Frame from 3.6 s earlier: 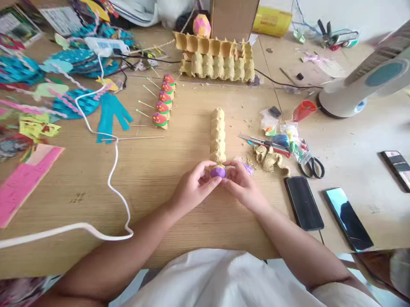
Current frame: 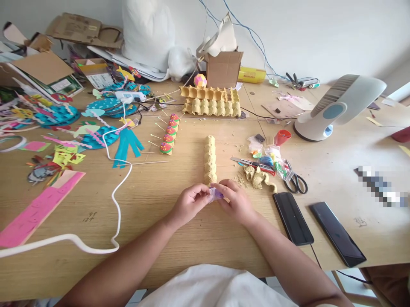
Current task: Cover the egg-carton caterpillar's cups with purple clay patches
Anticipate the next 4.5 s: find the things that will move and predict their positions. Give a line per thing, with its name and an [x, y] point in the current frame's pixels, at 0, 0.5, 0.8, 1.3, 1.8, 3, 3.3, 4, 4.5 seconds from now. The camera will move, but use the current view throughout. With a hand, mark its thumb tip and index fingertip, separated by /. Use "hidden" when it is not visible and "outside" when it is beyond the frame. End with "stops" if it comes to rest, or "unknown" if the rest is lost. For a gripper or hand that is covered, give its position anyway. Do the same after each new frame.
small plastic bag of purple clay: [217, 194] [214, 190] [216, 187] [218, 189] [217, 196] [218, 200] [219, 206] [218, 195] [221, 190]
left hand: [211, 195]/[210, 196] [214, 201]/[216, 203] [212, 200]/[214, 201] [208, 194]/[209, 194] [206, 189]/[203, 190] [216, 202]/[217, 195] [217, 205]/[218, 205] [210, 196]/[210, 197] [203, 188]/[197, 174]
right hand: [220, 195]/[209, 185] [209, 201]/[217, 204] [215, 200]/[217, 205] [215, 199]/[220, 204] [214, 205]/[213, 191] [218, 202]/[222, 196] [220, 204]/[223, 201] [213, 197]/[223, 193] [225, 185]/[226, 185]

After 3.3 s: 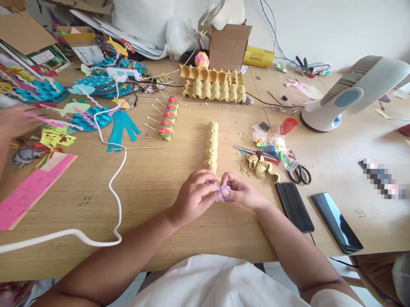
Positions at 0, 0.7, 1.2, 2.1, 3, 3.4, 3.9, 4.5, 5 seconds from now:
small plastic bag of purple clay: [224, 193] [222, 181] [226, 176] [221, 182] [219, 184] [224, 182] [221, 177] [220, 185] [222, 181]
small pinch of purple clay: hidden hidden [197, 160] hidden hidden [203, 172] [204, 172] [205, 178] [203, 168]
left hand: [220, 193]/[221, 193] [213, 184]/[212, 184] [206, 174]/[199, 160] [213, 182]/[217, 179] [216, 183]/[214, 182] [204, 173]/[204, 174] [213, 187]/[207, 170] [214, 186]/[208, 178] [213, 184]/[204, 167]
right hand: [224, 192]/[225, 189] [216, 185]/[226, 181] [230, 172]/[230, 172] [222, 184]/[225, 179] [218, 188]/[219, 187] [220, 184]/[225, 178] [219, 183]/[224, 172] [219, 186]/[216, 179] [219, 185]/[218, 181]

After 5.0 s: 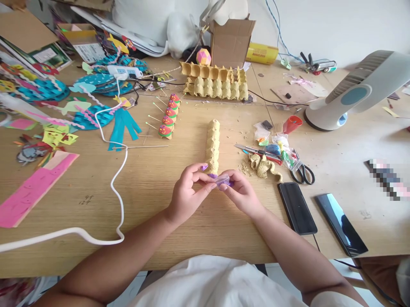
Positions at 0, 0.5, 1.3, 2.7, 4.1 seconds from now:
small plastic bag of purple clay: [223, 182] [222, 188] [242, 172] [243, 176] [243, 176]
small pinch of purple clay: [204, 168] [205, 173] [205, 164] [219, 187] [217, 187]
left hand: [215, 184]/[205, 166] [216, 185]/[207, 173] [183, 158]/[206, 166] [217, 189]/[221, 184] [220, 191]/[221, 182]
right hand: [221, 186]/[219, 181] [221, 185]/[219, 188] [239, 166]/[239, 155] [220, 188]/[216, 189] [219, 187]/[223, 197]

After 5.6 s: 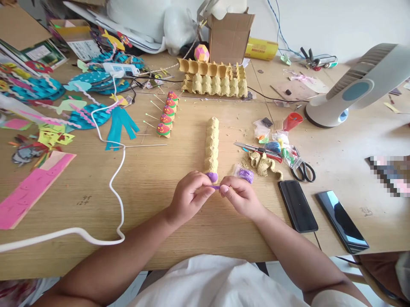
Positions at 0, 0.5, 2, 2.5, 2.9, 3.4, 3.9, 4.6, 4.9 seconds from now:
small pinch of purple clay: [216, 187] [218, 186] [216, 185] [222, 182] [212, 176] [211, 163] stops
left hand: [215, 189]/[213, 189] [218, 188]/[219, 187] [216, 187]/[217, 182] [215, 184]/[217, 184] [213, 179]/[213, 167] [204, 165]/[205, 157] [209, 162]/[208, 163] stops
right hand: [220, 186]/[223, 197] [222, 186]/[219, 192] [221, 183]/[221, 190] [220, 184]/[219, 185] [219, 178]/[218, 181] [216, 166]/[215, 168] [215, 165]/[215, 169] [215, 164]/[218, 164] [216, 163]/[218, 165]

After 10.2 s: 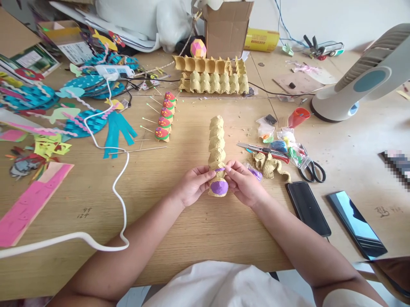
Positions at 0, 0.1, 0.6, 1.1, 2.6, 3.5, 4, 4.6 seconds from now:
left hand: [217, 172]/[218, 171] [216, 170]/[217, 171] [211, 166]/[217, 168] [209, 167]/[215, 169] [210, 168]/[217, 172] [213, 169]/[217, 173] [215, 172]/[217, 176] [210, 167]/[218, 173]
right hand: [225, 166]/[230, 170] [225, 166]/[230, 170] [227, 164]/[227, 169] [221, 166]/[217, 173] [223, 170]/[224, 178] [222, 171]/[222, 178] [221, 171]/[227, 181] [225, 168]/[222, 174]

